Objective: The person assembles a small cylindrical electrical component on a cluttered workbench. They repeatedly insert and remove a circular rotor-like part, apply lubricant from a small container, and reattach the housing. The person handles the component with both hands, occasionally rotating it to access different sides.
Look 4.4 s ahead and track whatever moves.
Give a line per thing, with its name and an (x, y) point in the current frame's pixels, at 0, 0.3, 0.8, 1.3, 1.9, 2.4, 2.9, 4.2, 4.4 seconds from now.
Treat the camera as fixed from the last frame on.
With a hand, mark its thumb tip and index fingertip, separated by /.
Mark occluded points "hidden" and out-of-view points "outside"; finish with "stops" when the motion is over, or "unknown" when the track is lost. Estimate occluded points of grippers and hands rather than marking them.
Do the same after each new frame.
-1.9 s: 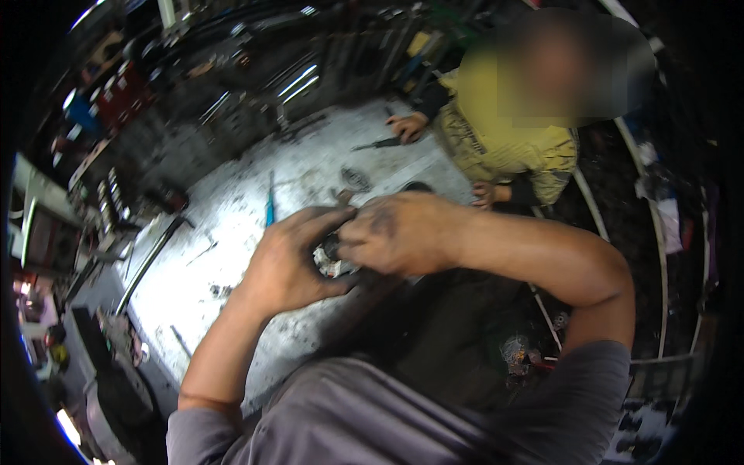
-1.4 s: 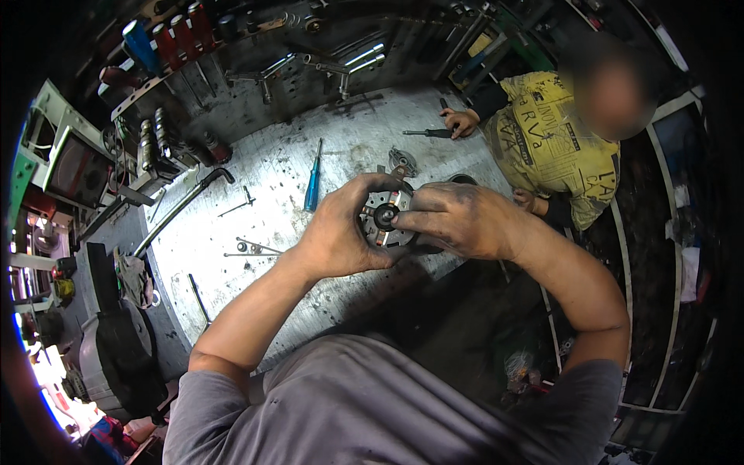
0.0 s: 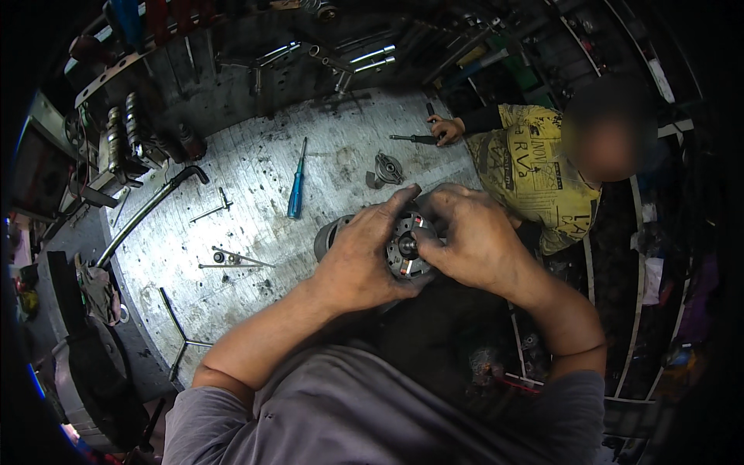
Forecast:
left hand: (415, 279)/(408, 183) (414, 280)/(409, 203) (391, 282)/(349, 199) (353, 274)/(357, 224) (286, 314)/(267, 296) (328, 337)/(312, 322) (341, 194)/(358, 156) (431, 191)/(428, 209) (432, 189)/(433, 211)
right hand: (422, 238)/(426, 216) (429, 237)/(425, 214) (419, 242)/(434, 200) (379, 242)/(402, 208) (389, 311)/(398, 277) (411, 291)/(411, 275) (382, 282)/(392, 268) (401, 253)/(397, 255) (404, 256)/(400, 258)

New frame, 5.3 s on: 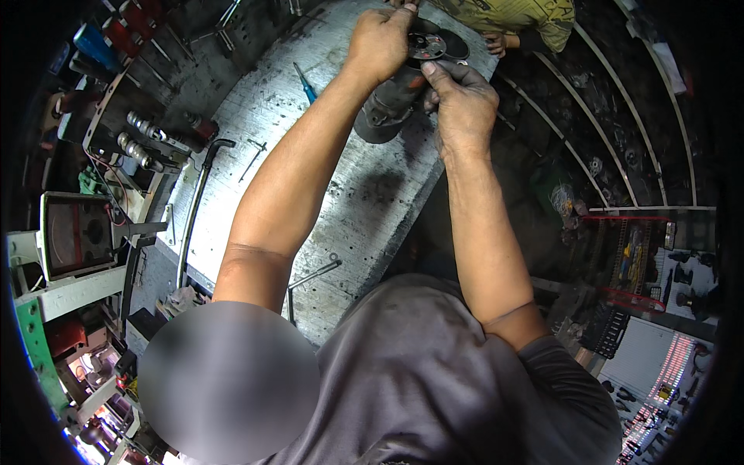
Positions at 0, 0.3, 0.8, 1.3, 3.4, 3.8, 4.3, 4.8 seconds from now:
round metal brush holder plate: (424, 44) (426, 45) (426, 46) (426, 46) (417, 48) (430, 42) stops
left hand: (405, 8)/(401, 28) (407, 8)/(412, 31) (412, 9)/(414, 33) (413, 9)/(417, 33) (414, 52)/(404, 10) (439, 83)/(392, 26) (447, 70)/(398, 22) (447, 78)/(397, 23)
right hand: (425, 64)/(427, 65) (425, 62)/(431, 67) (430, 64)/(436, 65) (430, 63)/(435, 69) (437, 75)/(443, 59) (453, 66)/(452, 45) (470, 59)/(464, 40) (462, 63)/(459, 42)

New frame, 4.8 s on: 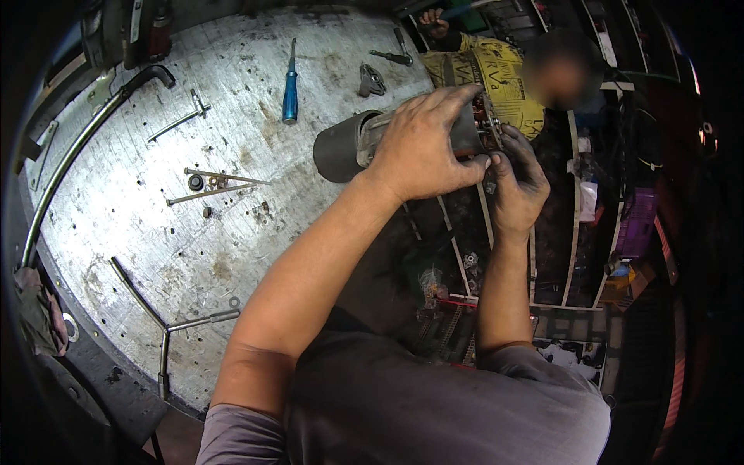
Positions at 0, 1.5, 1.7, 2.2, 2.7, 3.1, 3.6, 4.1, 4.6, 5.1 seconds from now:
left hand: (475, 159)/(472, 85) (446, 154)/(462, 107) (447, 160)/(454, 97) (451, 163)/(461, 129) (449, 155)/(457, 115) (439, 153)/(449, 114) (447, 155)/(449, 114) (423, 153)/(433, 90) (216, 255)/(184, 220) (192, 329)/(167, 314)
right hand: (491, 154)/(499, 135) (455, 161)/(471, 135) (463, 168)/(476, 133) (464, 169)/(485, 117) (458, 164)/(476, 125) (458, 163)/(473, 129) (460, 163)/(475, 132) (478, 169)/(489, 152) (393, 263)/(382, 241) (245, 243)/(233, 226)

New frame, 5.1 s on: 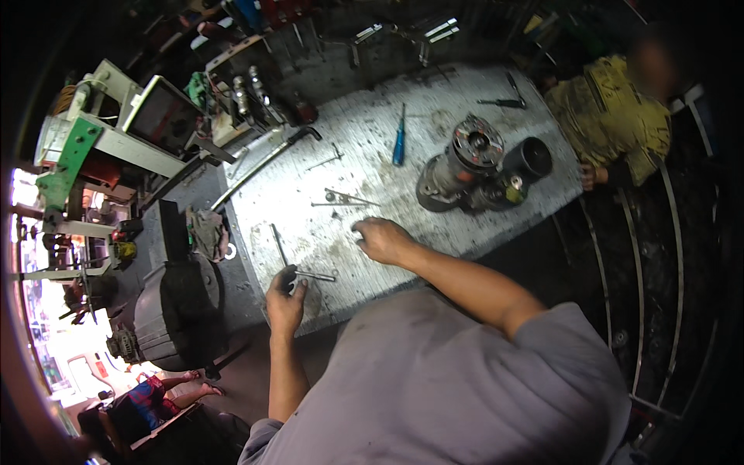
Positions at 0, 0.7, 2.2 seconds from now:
small dark metal part: hidden (393, 231) (423, 241)
left hand: (303, 278)/(293, 265) (234, 257)/(230, 247) (414, 249)/(409, 233)
right hand: (359, 242)/(357, 230) (391, 236)/(389, 232) (427, 250)/(426, 231)

